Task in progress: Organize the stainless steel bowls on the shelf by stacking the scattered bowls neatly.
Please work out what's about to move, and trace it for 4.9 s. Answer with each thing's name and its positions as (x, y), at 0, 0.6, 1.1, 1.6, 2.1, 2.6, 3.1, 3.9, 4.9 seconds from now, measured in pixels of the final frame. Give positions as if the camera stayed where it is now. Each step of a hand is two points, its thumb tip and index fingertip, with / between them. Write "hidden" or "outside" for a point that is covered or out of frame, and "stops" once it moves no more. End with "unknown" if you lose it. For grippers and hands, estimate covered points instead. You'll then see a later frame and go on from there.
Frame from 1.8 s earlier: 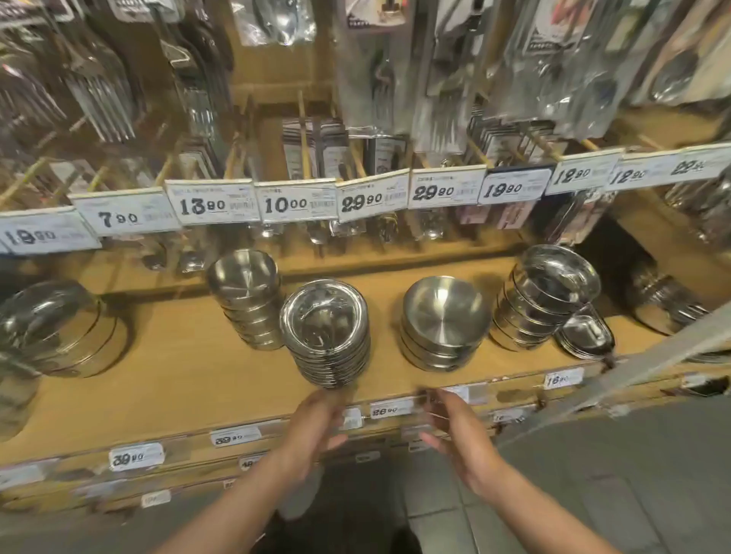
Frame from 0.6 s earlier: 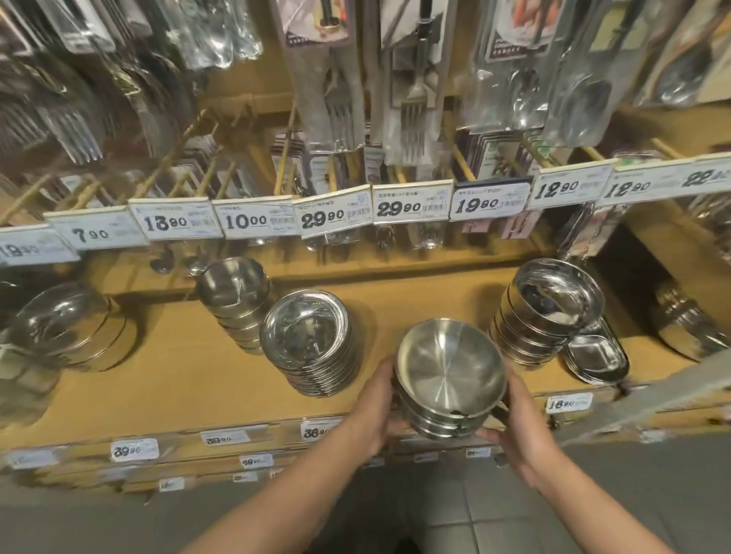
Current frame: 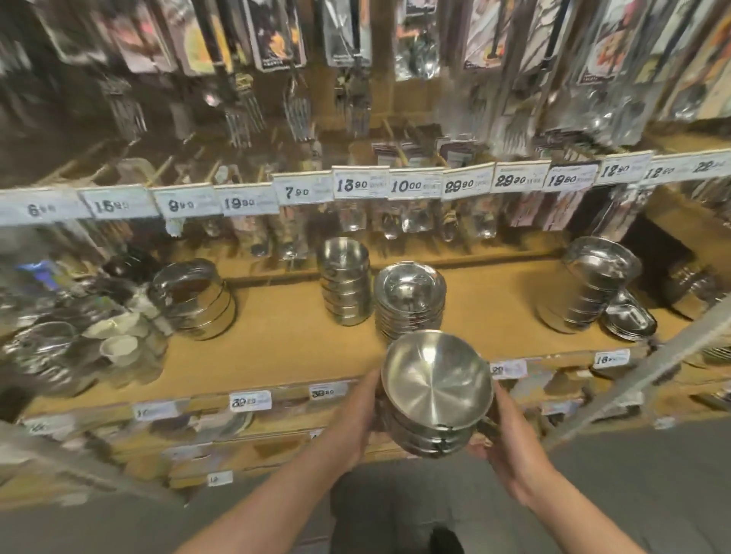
short stack of wide brushed steel bowls: (434, 392) (273, 347) (272, 308) (270, 294) stops
tall stack of shiny plastic-wrapped steel bowls: (587, 284) (587, 284) (587, 284) (587, 284) (587, 284) (587, 284) (587, 284) (567, 292) (418, 348)
left hand: (386, 362)/(409, 380) (225, 334)/(248, 345) (234, 301)/(253, 307) (234, 311)/(249, 318) (323, 361)/(333, 366) (463, 346)/(472, 356) (545, 277)/(551, 286) (536, 276)/(557, 278) (379, 324)/(396, 335)
right hand: (483, 377)/(462, 375) (312, 323)/(297, 334) (306, 293)/(294, 295) (310, 300)/(293, 302) (444, 389)/(425, 384) (589, 388)/(568, 382) (632, 284)/(614, 284) (615, 268)/(578, 277) (454, 325)/(427, 331)

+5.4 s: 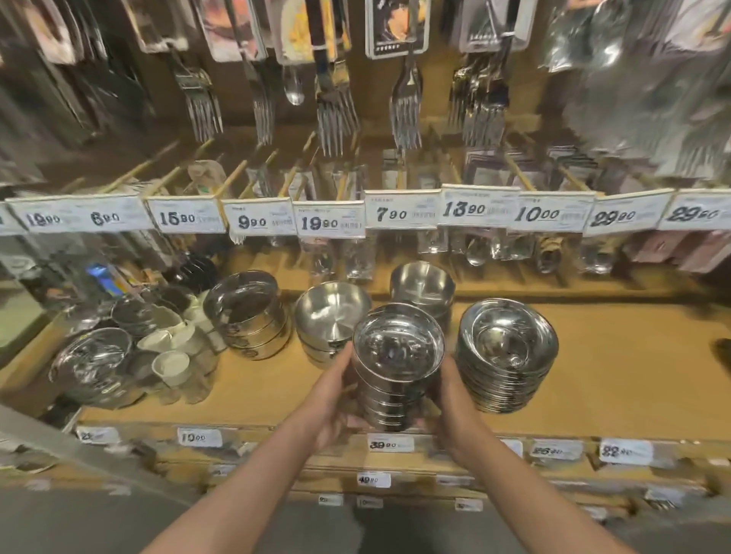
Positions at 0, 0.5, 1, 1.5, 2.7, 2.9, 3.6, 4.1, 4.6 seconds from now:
stack of many thin-rimmed polished steel bowls: (506, 354) (506, 354) (506, 354) (506, 354) (619, 329) (686, 321) (696, 310) stops
left hand: (355, 343)/(377, 358) (349, 337)/(369, 350) (344, 355)/(363, 359) (426, 424)/(440, 436) (567, 313)/(593, 318) (641, 300)/(673, 310) (667, 298)/(664, 310) (680, 287)/(684, 300) (670, 292)/(670, 301)
right hand: (434, 346)/(406, 352) (426, 337)/(409, 342) (431, 354)/(419, 348) (530, 421)/(516, 411) (683, 314)/(650, 313) outside/(713, 309) outside outside outside

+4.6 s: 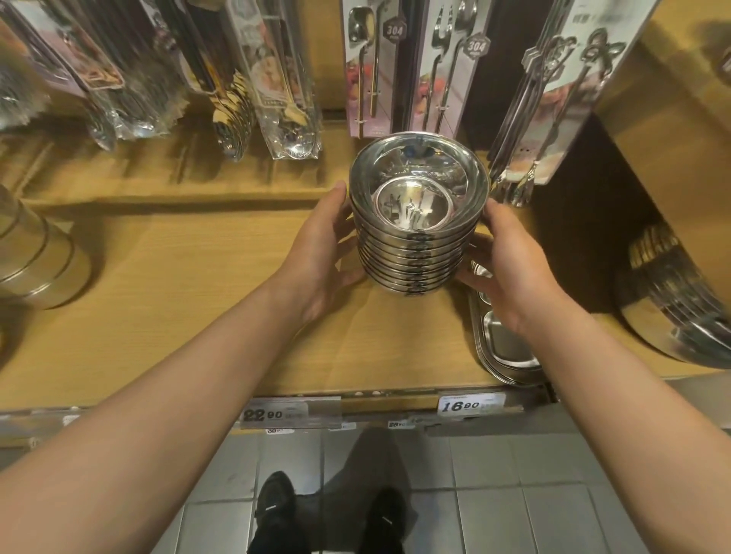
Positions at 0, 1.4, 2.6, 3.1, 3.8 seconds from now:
stack of many thin-rimmed polished steel bowls: (416, 211) (365, 228) stops
narrow stack of small brushed steel bowls: (39, 251) (39, 251) (39, 251) (39, 251) (3, 224)
left hand: (344, 185)/(374, 200) outside outside outside (24, 304)/outside
right hand: (487, 199)/(462, 203) (79, 322)/(96, 328) outside (26, 237)/(64, 243) (61, 211)/(53, 220)

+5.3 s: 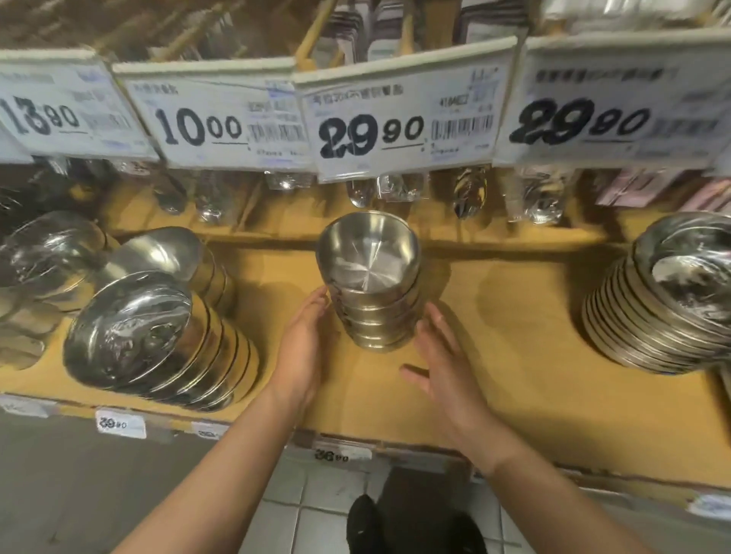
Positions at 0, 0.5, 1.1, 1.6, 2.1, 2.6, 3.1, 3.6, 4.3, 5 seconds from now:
narrow stack of small brushed steel bowls: (371, 279) (389, 282) (448, 286) (530, 280) (511, 272) (503, 267) (515, 268) (511, 269) (516, 272) (505, 280)
left hand: (325, 298)/(342, 284) (347, 297)/(370, 294) (401, 286)/(436, 293) (487, 279)/(514, 285) (472, 274)/(498, 279) (440, 239)/(465, 252) (476, 210)/(498, 234) (468, 213)/(482, 232) (473, 216)/(490, 231) (343, 287)/(367, 281)
right hand: (415, 319)/(424, 298) (429, 289)/(408, 276) (499, 283)/(476, 276) (588, 289)/(564, 277) (577, 301)/(551, 278) (581, 271)/(562, 257) (585, 232)/(554, 250) (587, 232)/(558, 240) (584, 239)/(560, 242) (615, 264)/(583, 280)

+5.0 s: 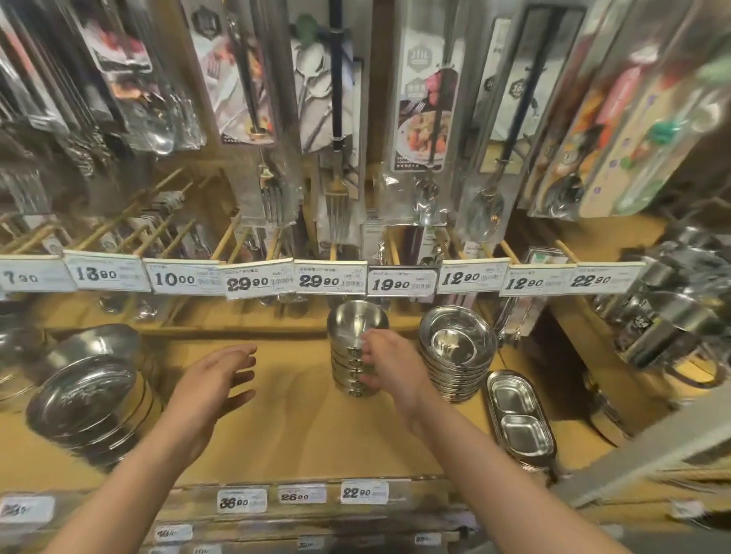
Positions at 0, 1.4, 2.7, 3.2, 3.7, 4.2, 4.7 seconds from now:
tall stack of shiny plastic-wrapped steel bowls: (94, 409) (147, 406) (232, 358) (227, 352) (217, 349) stops
left hand: (243, 352)/(257, 349) (45, 391)/(84, 404) (191, 327)/(212, 332) (183, 330)/(203, 334) (183, 321)/(199, 327) (167, 335)/(183, 338) (59, 408)/(76, 410)
right hand: (368, 332)/(355, 340) (145, 387)/(134, 394) (254, 342)/(239, 338) (258, 337)/(242, 335) (256, 324)/(241, 328) (260, 330)/(253, 332) (181, 417)/(177, 430)

